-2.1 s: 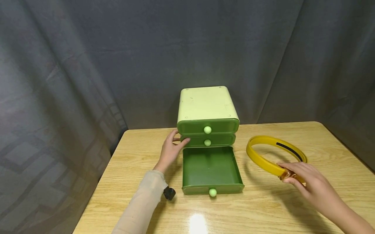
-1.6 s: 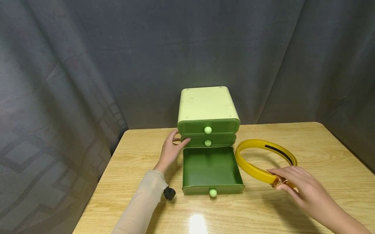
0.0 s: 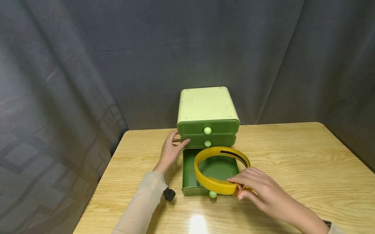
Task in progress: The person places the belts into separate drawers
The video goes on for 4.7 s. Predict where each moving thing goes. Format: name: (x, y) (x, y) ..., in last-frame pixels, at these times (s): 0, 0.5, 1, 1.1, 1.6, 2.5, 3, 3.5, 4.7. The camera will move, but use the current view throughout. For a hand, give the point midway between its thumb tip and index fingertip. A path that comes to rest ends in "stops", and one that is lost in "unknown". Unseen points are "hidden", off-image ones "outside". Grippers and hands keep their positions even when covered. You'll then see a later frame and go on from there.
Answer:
yellow coiled belt: (222, 170) (213, 169) (209, 168) stops
right hand: (234, 191) (225, 188) (220, 186) (219, 186) (217, 183) (217, 180) (218, 180) (219, 182) (219, 185)

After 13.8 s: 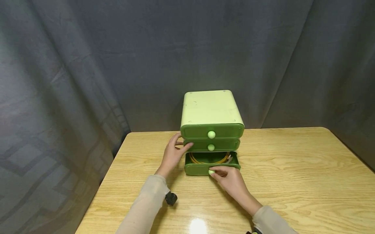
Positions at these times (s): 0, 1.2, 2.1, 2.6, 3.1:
right hand: (212, 174) (212, 168) (211, 165) (212, 163) unknown

